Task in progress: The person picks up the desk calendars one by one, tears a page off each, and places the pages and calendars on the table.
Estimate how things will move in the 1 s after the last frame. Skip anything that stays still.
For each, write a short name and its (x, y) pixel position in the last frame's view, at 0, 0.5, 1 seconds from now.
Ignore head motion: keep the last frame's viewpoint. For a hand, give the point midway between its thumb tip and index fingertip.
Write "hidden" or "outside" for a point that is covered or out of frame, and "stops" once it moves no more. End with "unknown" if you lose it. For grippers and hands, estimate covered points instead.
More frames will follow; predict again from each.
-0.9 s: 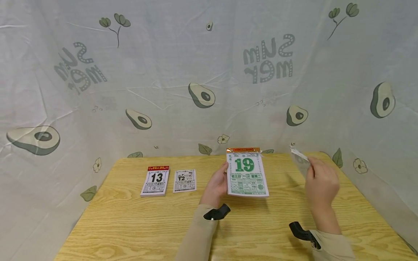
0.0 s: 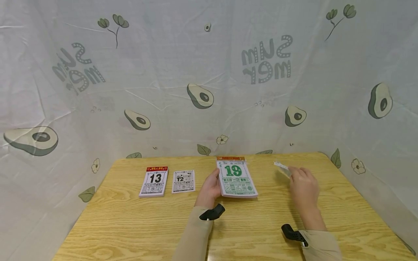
green calendar page numbered 18: (283, 170) (291, 182) hidden
right hand: (296, 171) (282, 182) unknown

